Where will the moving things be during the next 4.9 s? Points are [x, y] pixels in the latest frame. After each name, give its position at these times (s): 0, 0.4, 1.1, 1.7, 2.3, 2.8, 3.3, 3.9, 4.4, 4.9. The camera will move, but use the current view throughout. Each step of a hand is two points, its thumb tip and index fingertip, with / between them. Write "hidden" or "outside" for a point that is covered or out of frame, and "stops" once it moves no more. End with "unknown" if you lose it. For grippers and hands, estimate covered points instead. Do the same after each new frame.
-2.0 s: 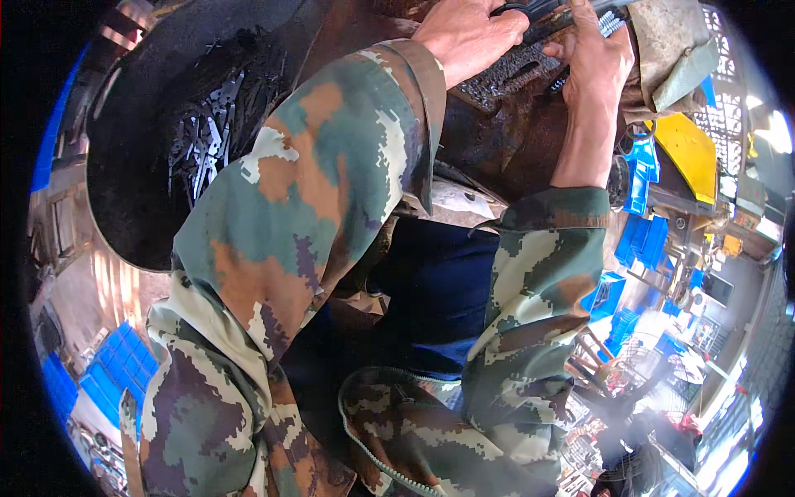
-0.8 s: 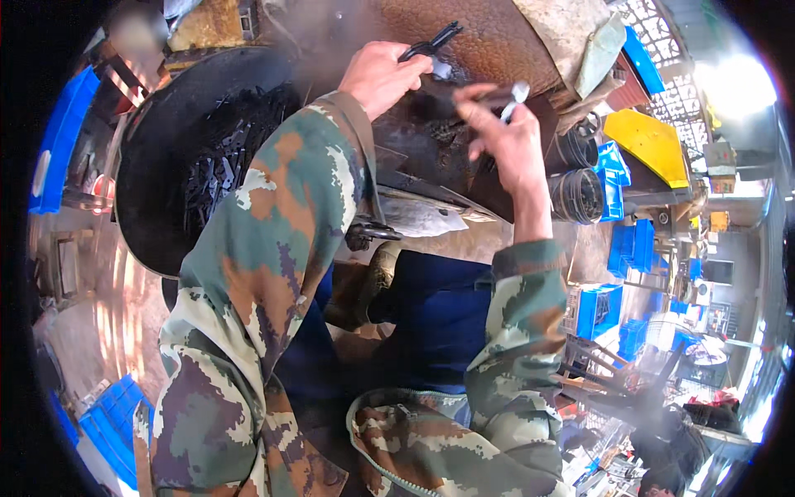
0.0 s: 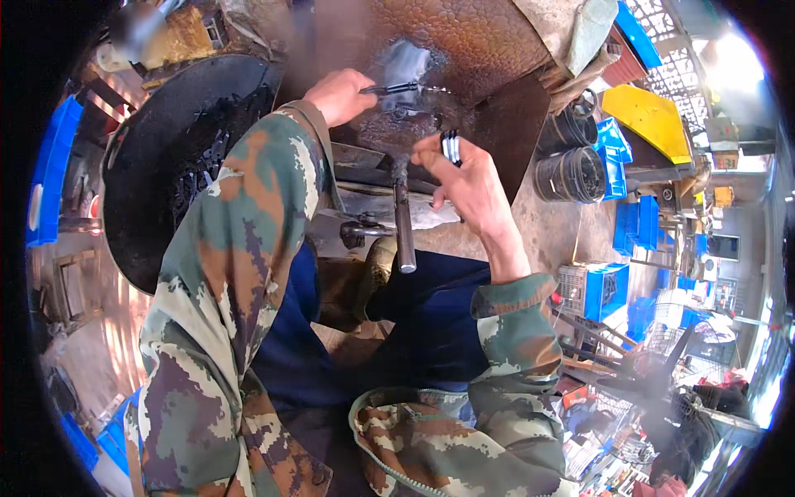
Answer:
metal grinding jig with rod handle: [400, 166] [400, 166] [400, 166] [400, 166] [400, 166] [426, 158] [441, 92] [456, 65] [482, 16] [469, 4]
aligned stack of steel blades: [451, 149] [471, 120] [486, 129] [491, 148] [503, 146] [422, 211] [490, 99] [493, 34] hidden hidden
bunch of dark metal blade blanks: [388, 89] [418, 63] [398, 91] [392, 101] [383, 55] [362, 60] hidden hidden [364, 14] [350, 10]
left hand: [376, 103]/[374, 99] [414, 84]/[413, 93] [379, 95]/[376, 103] [377, 104]/[380, 102] [365, 68]/[357, 65] [363, 69]/[361, 76] [360, 37]/[368, 41] [376, 37]/[388, 40] [361, 28]/[372, 32] [351, 25]/[361, 31]
right hand: [428, 157]/[422, 155] [457, 92]/[445, 91] [468, 106]/[460, 109] [501, 106]/[487, 110] [471, 136]/[468, 137] [425, 222]/[409, 194] [450, 87]/[457, 81] [461, 25]/[468, 31] [457, 16]/[474, 15] [448, 14]/[463, 11]

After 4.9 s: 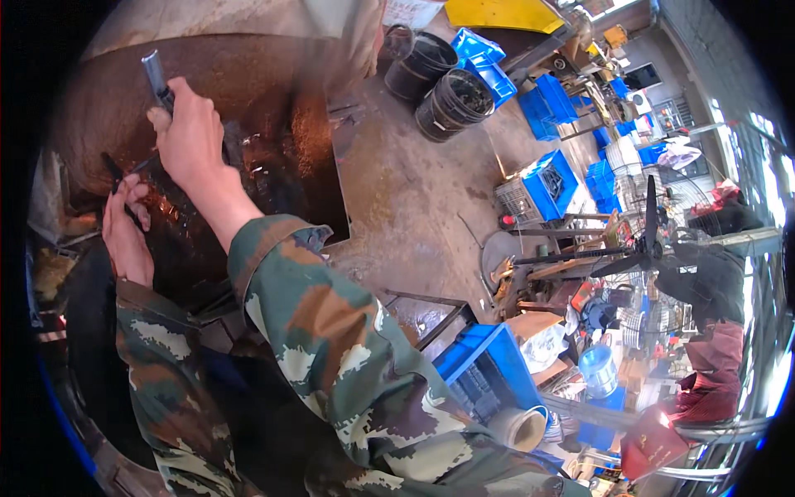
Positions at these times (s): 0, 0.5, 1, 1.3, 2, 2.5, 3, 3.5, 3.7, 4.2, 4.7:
metal grinding jig with rod handle: [164, 94] [171, 86] [164, 85] [177, 85] [198, 175] [196, 152] [197, 154] [201, 149] [202, 148] [210, 144] [215, 133]
bunch of dark metal blade blanks: [116, 171] [117, 165] [125, 203] [129, 172] [121, 303] [133, 365] [155, 365] [151, 361] [135, 355] [109, 204] [176, 122]
left hand: [124, 184]/[137, 175] [122, 180]/[136, 167] [122, 176]/[133, 164] [128, 177]/[138, 169] [80, 206]/[101, 202] [135, 363]/[139, 365] [168, 362]/[155, 359] [161, 358]/[150, 354] [141, 352]/[138, 348] [121, 211]/[123, 206] [179, 139]/[189, 146]
right hand: [162, 115]/[176, 94] [165, 115]/[183, 87] [167, 110]/[183, 85] [172, 111]/[186, 87] [172, 94]/[188, 85] [183, 90]/[200, 77] [184, 88]/[203, 81] [183, 89]/[202, 82] [184, 86]/[203, 80] [188, 87]/[209, 84] [187, 88]/[201, 85]

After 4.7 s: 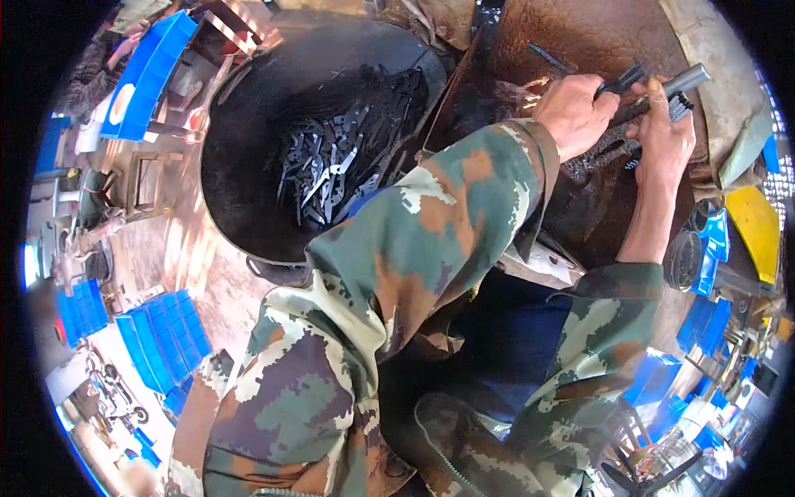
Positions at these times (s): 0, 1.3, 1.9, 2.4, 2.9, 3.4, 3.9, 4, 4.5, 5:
metal grinding jig with rod handle: [619, 124] [549, 213] [549, 213] [549, 213] [549, 213] [549, 213] [568, 206] [584, 188] [603, 133] [625, 127]
aligned stack of steel blades: [673, 114] [590, 246] [637, 190] [644, 240] [629, 232] [587, 265] [583, 277] [605, 249] [678, 117] [681, 120]
bunch of dark metal blade blanks: [619, 83] [547, 127] [602, 133] [548, 124] [544, 132] [549, 110] [573, 93] [582, 80] [594, 82] [622, 91]
left hand: [613, 99]/[602, 106] [537, 134]/[532, 126] [598, 149]/[593, 160] [528, 129]/[526, 128] [534, 132]/[538, 129] [540, 113]/[530, 108] [554, 95]/[543, 94] [568, 90]/[559, 86] [585, 91]/[579, 89] [604, 103]/[597, 103]
right hand: [647, 79]/[645, 85] [566, 254]/[563, 234] [626, 165]/[616, 159] [666, 203]/[649, 200] [660, 201]/[645, 201] [575, 267]/[571, 246] [563, 266]/[567, 240] [593, 234]/[602, 209] [653, 95]/[653, 93] [654, 93]/[656, 90]

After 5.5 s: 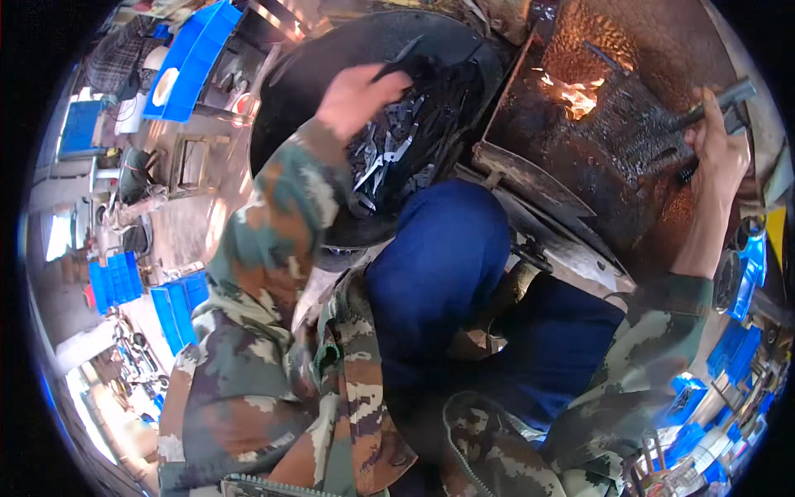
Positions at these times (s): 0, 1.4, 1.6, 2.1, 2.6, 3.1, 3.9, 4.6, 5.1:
metal grinding jig with rod handle: [656, 129] [645, 119] [640, 119] [647, 124] [648, 122] [664, 123] [670, 141] [695, 99] [691, 100]
aligned stack of steel blades: [723, 127] [714, 118] [712, 116] [717, 117] [716, 116] [710, 107] [728, 116] [723, 115] [718, 166]
bunch of dark metal blade blanks: [400, 62] [342, 165] [337, 161] [350, 152] [373, 123] [619, 96] [688, 101] [683, 94] [702, 120]
left hand: [404, 83]/[406, 88] [343, 171]/[342, 157] [349, 173]/[346, 156] [357, 167]/[350, 147] [380, 128]/[386, 122] [599, 103]/[595, 115] [675, 120]/[662, 125] [672, 114]/[659, 117] [685, 137]/[668, 133]
right hand: [704, 94]/[699, 94] [695, 79]/[694, 79] [700, 85]/[695, 83] [697, 78]/[691, 81] [695, 81]/[693, 87] [690, 77]/[690, 81] [699, 90]/[702, 92] [697, 93]/[688, 88] [698, 83]/[700, 79]

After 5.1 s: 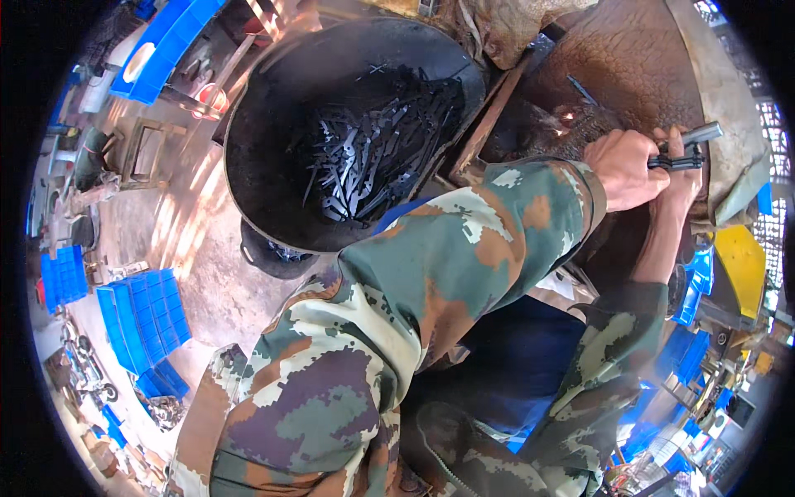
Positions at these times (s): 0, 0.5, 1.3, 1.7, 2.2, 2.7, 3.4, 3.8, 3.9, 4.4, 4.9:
metal grinding jig with rod handle: [665, 144] [612, 207] [588, 253] [588, 253] [588, 253] [588, 253] [588, 253] [588, 253] [588, 253] [620, 219] [636, 176]
aligned stack of steel blades: [681, 200] [662, 254] [644, 249] [650, 230] [656, 240] [658, 245] [639, 272] [589, 283] [557, 294] [639, 260] [681, 179]
bunch of dark metal blade blanks: [673, 163] [630, 124] [590, 148] [632, 165] [580, 139] [579, 163] [590, 148] [573, 114] [571, 113] [595, 90] [638, 135]
left hand: [657, 176]/[641, 170] [627, 150]/[610, 144] [577, 151]/[568, 143] [624, 185]/[614, 190] [565, 151]/[557, 154] [560, 166]/[559, 165] [579, 153]/[570, 142] [559, 124]/[549, 114] [555, 121]/[544, 112] [593, 105]/[579, 89] [628, 145]/[614, 128]
right hand: [674, 130]/[675, 126] [619, 234]/[625, 218] [635, 227]/[627, 221] [645, 200]/[638, 196] [651, 213]/[642, 210] [648, 219]/[637, 225] [666, 238]/[657, 239] [579, 288]/[585, 265] [555, 302]/[558, 273] [605, 241]/[617, 227] [674, 142]/[669, 141]

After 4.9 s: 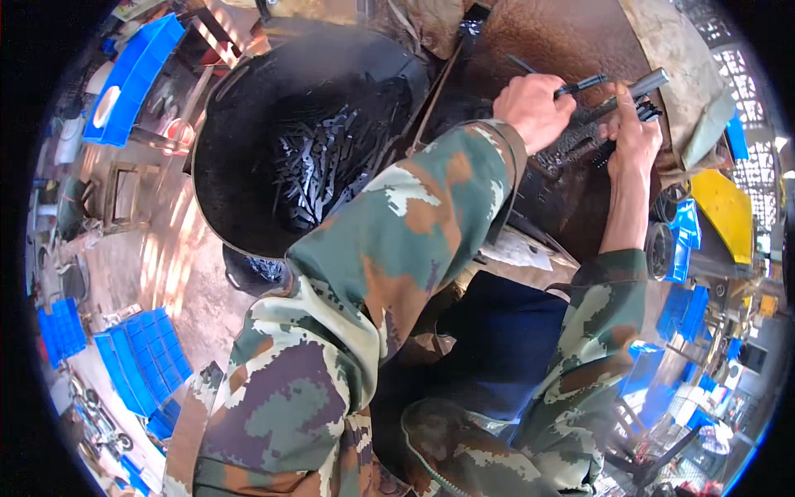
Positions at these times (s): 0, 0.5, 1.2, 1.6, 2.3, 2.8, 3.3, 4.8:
metal grinding jig with rod handle: [584, 127] [585, 121] [613, 109] [613, 109] hidden hidden hidden hidden
aligned stack of steel blades: [634, 122] [633, 107] [615, 167] [674, 219] [618, 289] [622, 345] [509, 490] [461, 489]
bunch of dark metal blade blanks: [578, 87] [571, 79] [573, 105] [643, 128] [638, 207] [628, 256] [609, 255] [572, 252]
left hand: [568, 98]/[553, 87] [568, 97]/[557, 98] [581, 107]/[596, 122] [660, 169]/[650, 170] [645, 244]/[626, 198] [639, 285]/[634, 276] [602, 251]/[596, 253] [565, 248]/[559, 252]
right hand: [617, 86]/[613, 88] [609, 77]/[612, 85] [648, 143]/[634, 140] [649, 207]/[654, 189] [598, 317]/[595, 292] [611, 376]/[595, 370] outside [445, 494]/[439, 489]

